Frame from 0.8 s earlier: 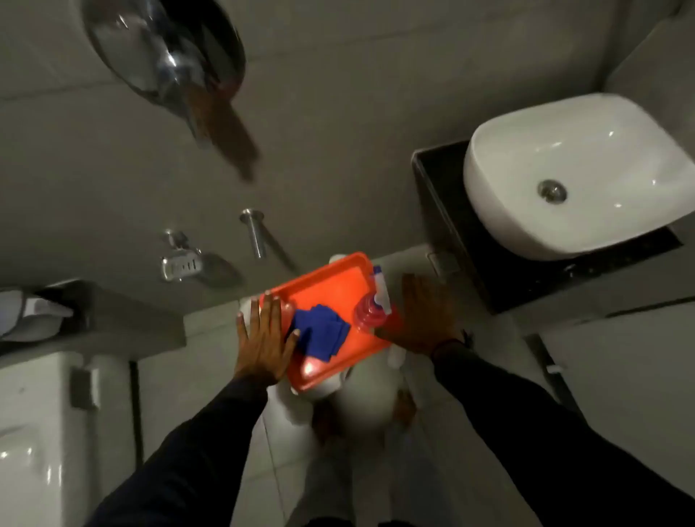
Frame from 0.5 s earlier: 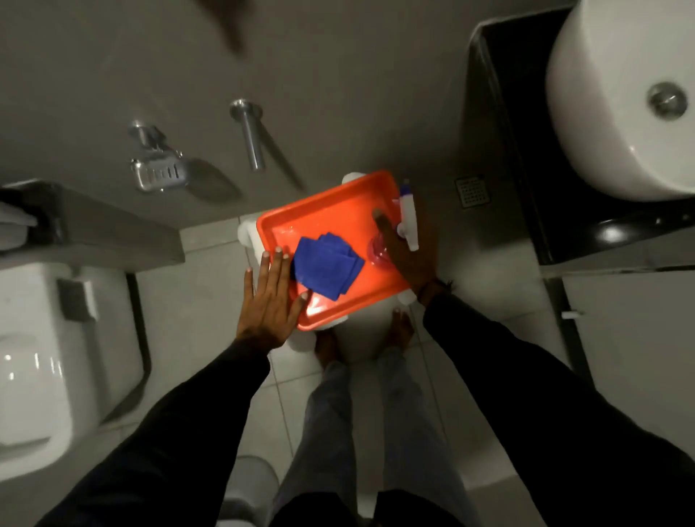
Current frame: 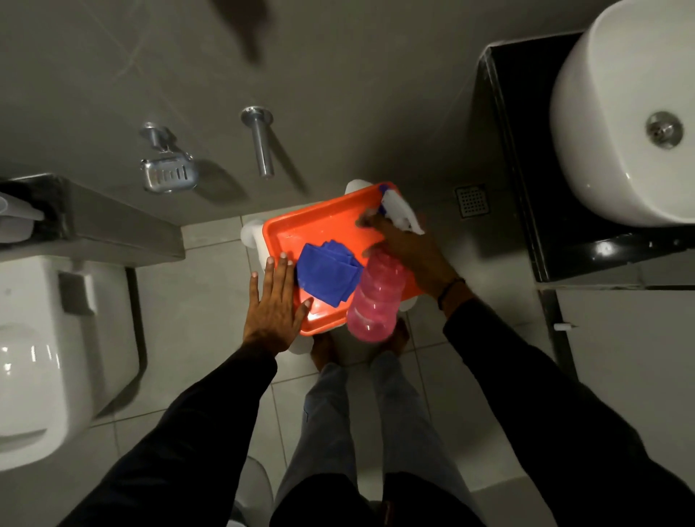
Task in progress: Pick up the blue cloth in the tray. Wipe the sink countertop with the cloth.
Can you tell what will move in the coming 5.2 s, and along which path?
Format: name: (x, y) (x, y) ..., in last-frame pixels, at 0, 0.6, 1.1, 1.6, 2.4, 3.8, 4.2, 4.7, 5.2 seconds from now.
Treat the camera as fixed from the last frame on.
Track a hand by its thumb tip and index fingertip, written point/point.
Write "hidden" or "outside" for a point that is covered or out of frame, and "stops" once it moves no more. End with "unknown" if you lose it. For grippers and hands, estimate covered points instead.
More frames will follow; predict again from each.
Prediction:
blue cloth: (328, 272) (328, 272) (328, 272) (328, 272) (330, 280) (562, 259) (553, 256) (586, 252) outside
pink spray bottle: (381, 280) (378, 350) (390, 281) (390, 245) (409, 242) stops
left hand: (310, 299)/(289, 263) (312, 299)/(290, 263) (312, 301)/(289, 264) (313, 302)/(291, 265) (314, 279)/(315, 259) (581, 251)/(561, 245) (617, 157)/(595, 139) (638, 156)/(639, 109) (651, 154)/(632, 106)
right hand: (367, 216)/(365, 215) (341, 295)/(356, 303) (383, 223)/(390, 238) (387, 240)/(406, 232) (335, 292)/(342, 286) (615, 268)/(623, 260) (561, 318)/(571, 268) (640, 297)/(623, 253) outside

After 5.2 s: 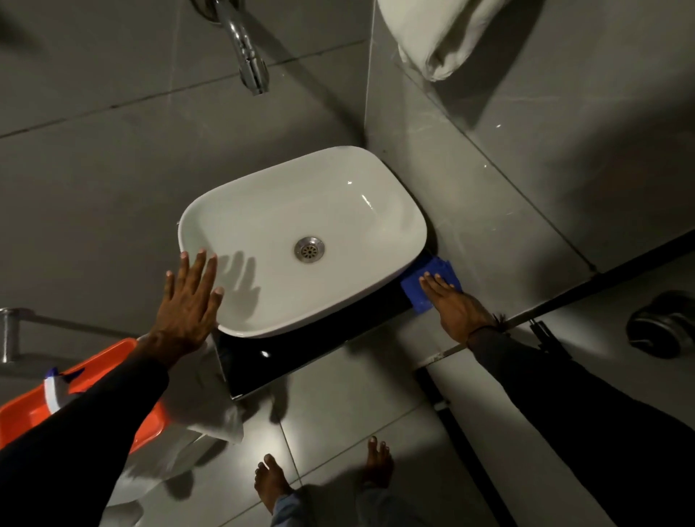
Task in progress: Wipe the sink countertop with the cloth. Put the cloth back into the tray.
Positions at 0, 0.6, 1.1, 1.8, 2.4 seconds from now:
blue cloth: (429, 284) (359, 329) (246, 378) (230, 391) (71, 474)
left hand: (216, 290)/(208, 257) (216, 289)/(212, 258) (191, 322)/(185, 291) (217, 402)/(219, 396) (49, 488)/(59, 472)
right hand: (449, 304)/(428, 276) (371, 359)/(356, 334) (243, 416)/(235, 373) (248, 387)/(253, 380) (93, 467)/(102, 451)

